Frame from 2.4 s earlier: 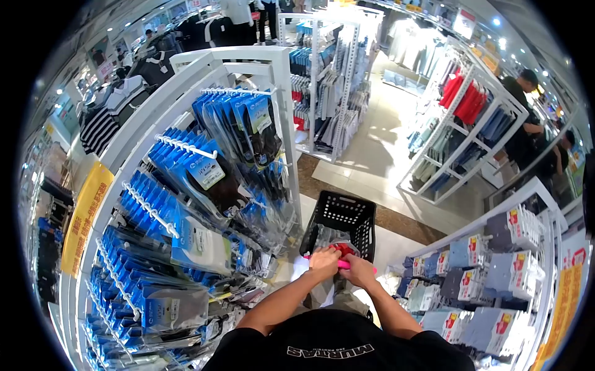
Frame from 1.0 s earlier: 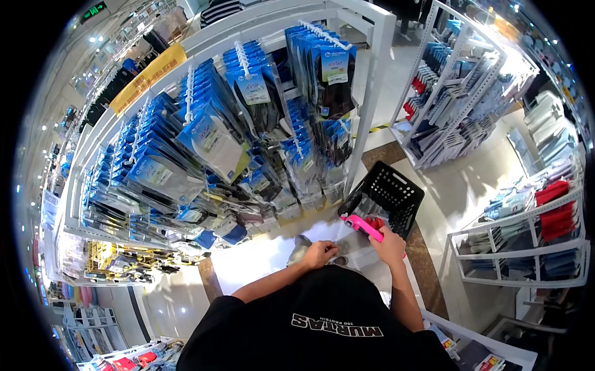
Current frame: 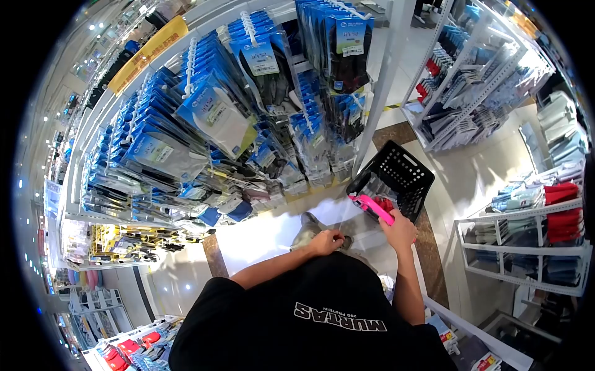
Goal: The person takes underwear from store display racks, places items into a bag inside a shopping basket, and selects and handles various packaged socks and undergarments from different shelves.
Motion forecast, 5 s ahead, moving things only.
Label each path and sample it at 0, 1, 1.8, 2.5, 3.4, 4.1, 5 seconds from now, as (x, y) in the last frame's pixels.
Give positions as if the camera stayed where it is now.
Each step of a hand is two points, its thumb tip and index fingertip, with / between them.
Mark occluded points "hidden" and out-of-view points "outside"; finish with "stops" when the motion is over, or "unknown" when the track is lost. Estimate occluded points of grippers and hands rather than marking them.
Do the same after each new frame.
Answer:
left hand: (342, 241)/(341, 238) (302, 330)/(303, 252) (311, 342)/(315, 299) (317, 308)/(315, 264) (328, 324)/(321, 302) (339, 197)/(339, 189) (304, 221)/(301, 221)

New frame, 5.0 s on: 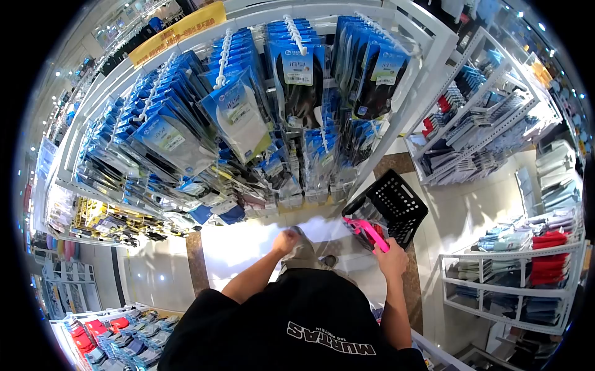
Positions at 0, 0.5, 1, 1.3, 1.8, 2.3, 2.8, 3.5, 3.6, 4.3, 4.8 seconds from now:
black shopping basket with pink handle: (387, 211) (386, 210) (387, 212) (382, 218) stops
pack of light gray socks: (319, 160) (319, 160) (321, 171) (318, 169) (327, 187) (333, 220) (382, 235) (373, 239) (375, 240) (384, 237) (390, 236)
left hand: (298, 236)/(294, 235) (322, 165)/(313, 158) (320, 172)/(312, 177) (317, 173)/(311, 176) (325, 186)/(324, 187) (321, 197)/(328, 204) (359, 246)/(359, 245) (375, 243)/(378, 238) (377, 243)/(381, 239) (382, 240)/(382, 240) (375, 234)/(379, 232)
right hand: (378, 244)/(386, 243) (377, 245)/(386, 244) (380, 246)/(387, 245) (372, 255)/(379, 254) (364, 254)/(372, 248) (367, 243)/(367, 237) (386, 237)/(370, 240) (381, 247)/(371, 234) (384, 247)/(375, 234) (401, 259)/(383, 246) (389, 252)/(397, 235)

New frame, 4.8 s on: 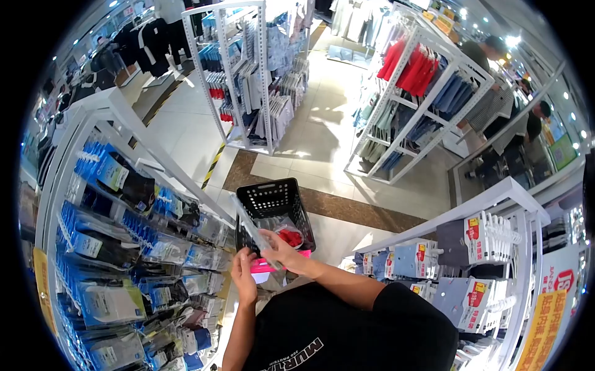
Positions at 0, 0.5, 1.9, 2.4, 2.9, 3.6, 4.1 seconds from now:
black shopping basket with pink handle: (274, 217) (274, 217) (274, 217) (274, 217) (274, 217) (266, 207) (261, 197)
pack of light gray socks: (258, 239) (235, 244) (193, 264) (186, 261) (179, 254) stops
left hand: (243, 256)/(246, 248) (236, 257)/(238, 252) (197, 276)/(195, 272) (191, 275)/(188, 276) (237, 287)/(223, 279) (250, 258)/(237, 243) (244, 239)/(235, 222)
right hand: (262, 254)/(259, 233) (258, 259)/(258, 242) (254, 259)/(252, 257) (254, 257)/(252, 255) (254, 259)/(252, 254) (240, 248)/(240, 242) (237, 224)/(238, 221)

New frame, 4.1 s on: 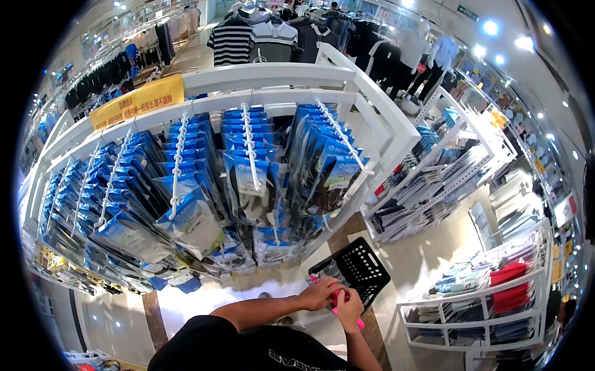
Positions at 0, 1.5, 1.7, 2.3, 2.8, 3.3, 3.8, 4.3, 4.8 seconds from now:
black shopping basket with pink handle: (351, 274) (390, 271) stops
pack of black ankle socks: (314, 226) (314, 226) (318, 229) (327, 254) (317, 267) (328, 272) (346, 273) (352, 239) (337, 241)
left hand: (332, 301)/(342, 287) (297, 303)/(292, 300) (300, 303)/(295, 299) (306, 286)/(302, 282) (321, 292)/(316, 293) (336, 305)/(331, 287) (325, 300)/(321, 300) (316, 302)/(312, 302) (315, 303)/(310, 303)
right hand: (343, 292)/(345, 290) (318, 224)/(339, 207) (323, 229)/(336, 216) (338, 247)/(336, 245) (337, 255)/(332, 250) (334, 258)/(324, 263) (344, 259)/(332, 261) (360, 230)/(359, 233) (342, 235)/(342, 238)

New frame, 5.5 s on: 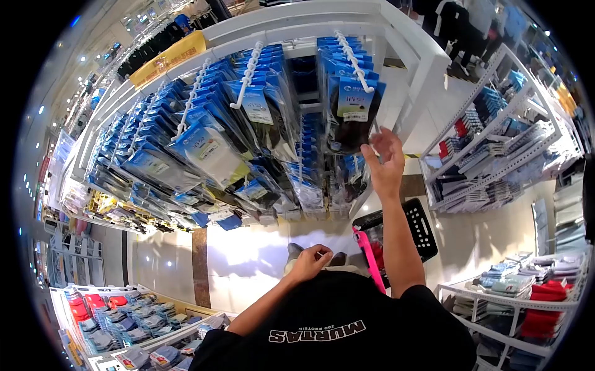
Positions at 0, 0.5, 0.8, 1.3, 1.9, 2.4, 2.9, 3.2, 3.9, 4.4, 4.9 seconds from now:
pack of black socks with blue header: (353, 114) (358, 127) (372, 175) (372, 219) (374, 138) (351, 111) stops
pack of black socks with blue header: (262, 118) (262, 118) (262, 118) (262, 118) (262, 118) (262, 118) (262, 118) (259, 120) (308, 171) (346, 190) (278, 135)
left hand: (330, 255)/(328, 253) (332, 254)/(329, 253) (332, 253)/(330, 251) (336, 240)/(332, 224) (343, 259)/(342, 253) (339, 259)/(338, 253) (343, 262)/(342, 256) (333, 259)/(332, 253) stops
right hand: (364, 147)/(381, 129) (372, 148)/(372, 140) (388, 175)/(377, 173) (373, 216)/(347, 223) (396, 141)/(390, 144) (364, 150)/(368, 143) (309, 169)/(313, 155) (271, 151)/(280, 139) (323, 184)/(314, 178) (347, 193)/(335, 214) (294, 148)/(311, 153)

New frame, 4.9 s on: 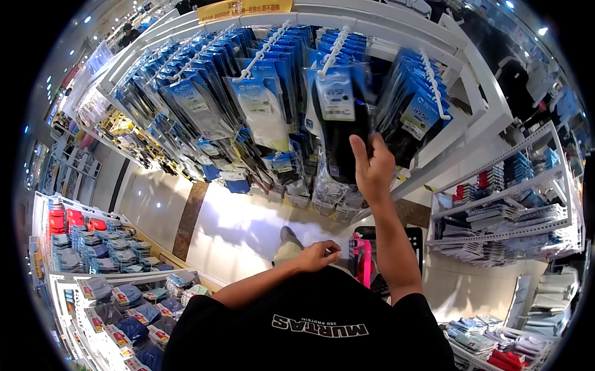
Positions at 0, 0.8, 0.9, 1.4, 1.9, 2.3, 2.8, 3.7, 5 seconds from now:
black shopping basket with pink handle: (386, 258) (418, 265) (416, 265) (410, 266) (406, 270) (394, 269) (381, 256) (398, 269) (416, 305)
pack of black socks with blue header: (340, 121) hidden hidden hidden (327, 103) (327, 103) (327, 103) (327, 103) hidden
left hand: (339, 256)/(337, 250) (340, 260)/(339, 256) (345, 263)/(343, 259) (354, 269)/(352, 268) (337, 271)/(333, 269) (308, 271)/(307, 269) (295, 257)/(295, 256) (338, 282)/(344, 271) (395, 312)/(394, 312)
right hand: (352, 139)/(363, 150) (369, 261)/(380, 253) (365, 274)/(378, 265) (361, 273)/(365, 276) (376, 259)/(381, 262) (387, 253)/(393, 253) (372, 262)/(378, 261) (368, 273)/(373, 275) (374, 298)/(392, 312)

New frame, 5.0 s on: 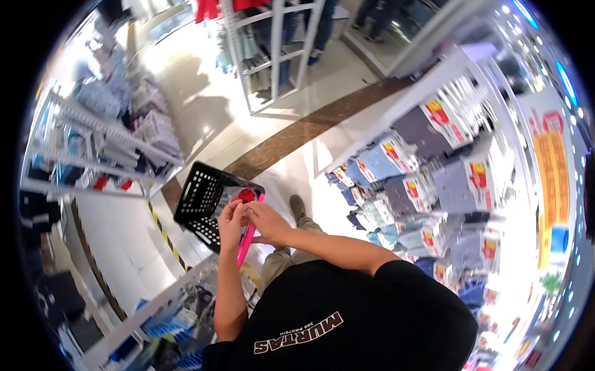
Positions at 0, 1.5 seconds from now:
black shopping basket with pink handle: (216, 206) (330, 262)
left hand: (241, 206)/(243, 202) (337, 276)/(340, 264)
right hand: (250, 240)/(244, 211) (391, 288)/(393, 287)

